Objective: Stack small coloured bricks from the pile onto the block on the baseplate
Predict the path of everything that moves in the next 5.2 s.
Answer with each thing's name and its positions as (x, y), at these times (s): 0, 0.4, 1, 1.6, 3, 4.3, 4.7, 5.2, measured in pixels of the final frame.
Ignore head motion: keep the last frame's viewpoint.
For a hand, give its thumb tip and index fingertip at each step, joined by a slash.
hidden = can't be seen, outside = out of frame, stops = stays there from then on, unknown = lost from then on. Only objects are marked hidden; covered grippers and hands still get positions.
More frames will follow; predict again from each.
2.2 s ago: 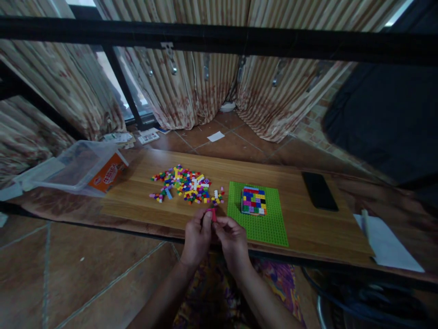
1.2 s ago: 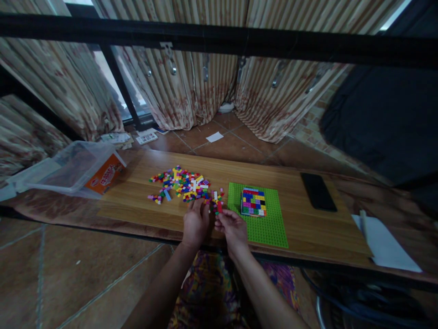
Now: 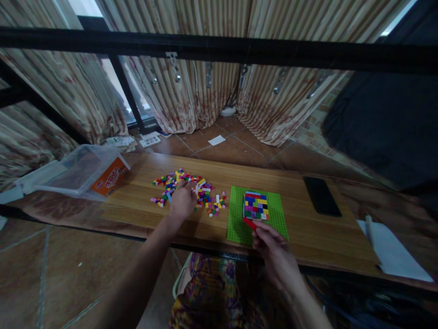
long red brick: (250, 224) (266, 226) (274, 205) (278, 207) (255, 192) stops
long white brick: hidden hidden (196, 185) (223, 211) (218, 215) (225, 212) stops
left hand: (192, 192)/(197, 186) (194, 193)/(198, 185) (197, 191)/(196, 182) (224, 220)/(229, 206) (219, 223)/(222, 209) (228, 222)/(231, 206) (225, 223)/(227, 206) (223, 224)/(227, 207)
right hand: (258, 229)/(255, 223) (271, 233)/(269, 225) (280, 206)/(278, 207) (271, 198)/(268, 200) (262, 193)/(258, 193) stops

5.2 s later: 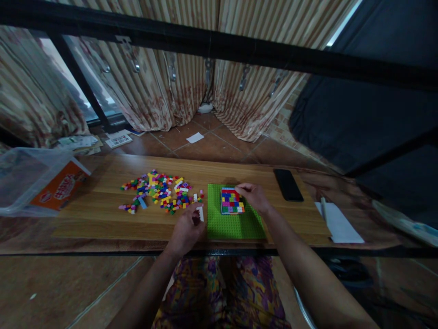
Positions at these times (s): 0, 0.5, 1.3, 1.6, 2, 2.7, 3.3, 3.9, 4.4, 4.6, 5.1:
long white brick: (201, 213) (199, 214) (212, 221) (214, 237) (246, 221) (237, 213) (235, 199) stops
left hand: (202, 223)/(204, 206) (199, 224)/(202, 207) (212, 229)/(212, 219) (213, 231)/(213, 236) (177, 202)/(181, 200) (238, 225)/(239, 210) (233, 209)/(236, 194) (235, 208)/(237, 193) (231, 204)/(236, 191) stops
right hand: (235, 188)/(234, 190) (242, 186)/(237, 188) (211, 228)/(209, 226) (210, 240)/(209, 238) (244, 218)/(243, 211) (236, 215)/(238, 207) (252, 208)/(253, 205) (250, 202)/(249, 200) (237, 198)/(238, 196) stops

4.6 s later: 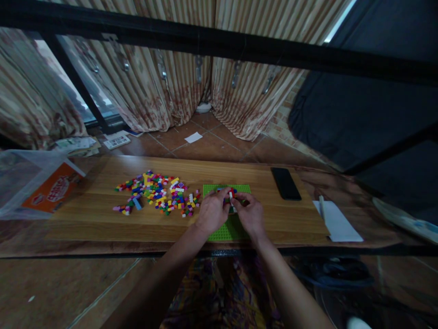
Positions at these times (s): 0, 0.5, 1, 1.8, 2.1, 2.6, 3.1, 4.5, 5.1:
long light blue brick: (137, 203) (137, 203) (137, 203) (137, 203) (137, 203) (142, 203) (148, 204) (231, 199) (229, 197)
left hand: (227, 205)/(231, 189) (225, 205)/(231, 188) (224, 207)/(235, 197) (134, 213)/(134, 203) (104, 211)/(103, 200) (111, 206)/(110, 200) stops
right hand: (233, 199)/(234, 196) (232, 197)/(234, 194) (232, 197)/(233, 195) (243, 225)/(244, 220) (188, 237)/(184, 234) (134, 212)/(134, 208) (153, 210)/(148, 204) (233, 204)/(231, 205) (228, 206)/(228, 203)

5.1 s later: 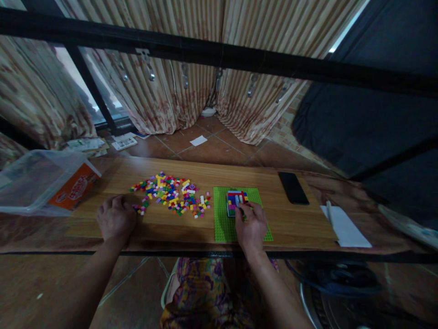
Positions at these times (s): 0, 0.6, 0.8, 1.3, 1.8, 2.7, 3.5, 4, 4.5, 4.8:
left hand: (127, 202)/(124, 198) (127, 202)/(123, 198) (126, 202)/(124, 198) (126, 202)/(123, 197) (127, 202)/(124, 198) (127, 202)/(123, 198) (126, 204)/(124, 198) (126, 204)/(126, 199) (134, 202)/(125, 198) (141, 201)/(126, 198)
right hand: (239, 208)/(239, 205) (238, 206)/(238, 205) (238, 207)/(237, 206) (238, 205)/(239, 200) (239, 203)/(240, 209) (237, 199)/(245, 194) (256, 209)/(257, 206) (201, 226)/(195, 225) (198, 191)/(191, 190) (188, 182)/(187, 181)

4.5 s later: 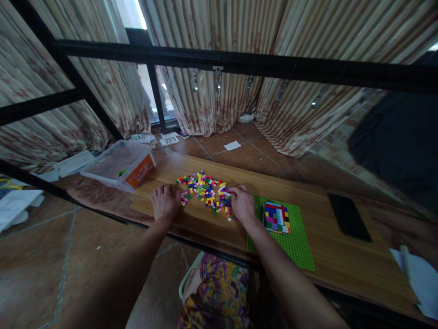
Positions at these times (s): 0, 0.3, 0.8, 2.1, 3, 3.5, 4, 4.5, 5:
yellow brick: hidden hidden (220, 190) (275, 203) (271, 207) stops
right hand: (234, 193)/(227, 191) (226, 183)/(223, 182) (222, 191)/(220, 191) (279, 205)/(275, 206) (283, 203)/(279, 205) (272, 203)/(272, 203) (272, 204)/(269, 204) (308, 210)/(299, 211) (267, 226)/(261, 222)

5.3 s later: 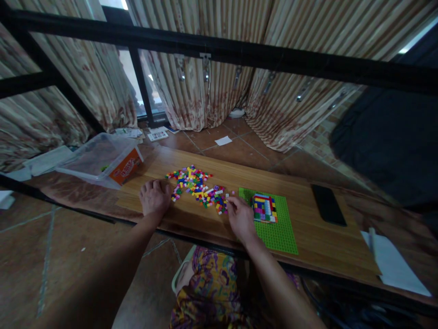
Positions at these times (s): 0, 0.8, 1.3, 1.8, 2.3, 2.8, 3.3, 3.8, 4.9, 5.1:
small white brick: hidden (227, 193) (282, 201) (272, 198) stops
right hand: (229, 202)/(222, 201) (224, 194)/(222, 196) (285, 201)/(281, 203) (275, 199)/(270, 200) (278, 192)/(273, 195) (272, 194)/(266, 198) (286, 193)/(276, 195) (242, 214)/(236, 211) (210, 197)/(204, 197) (197, 191)/(193, 187)

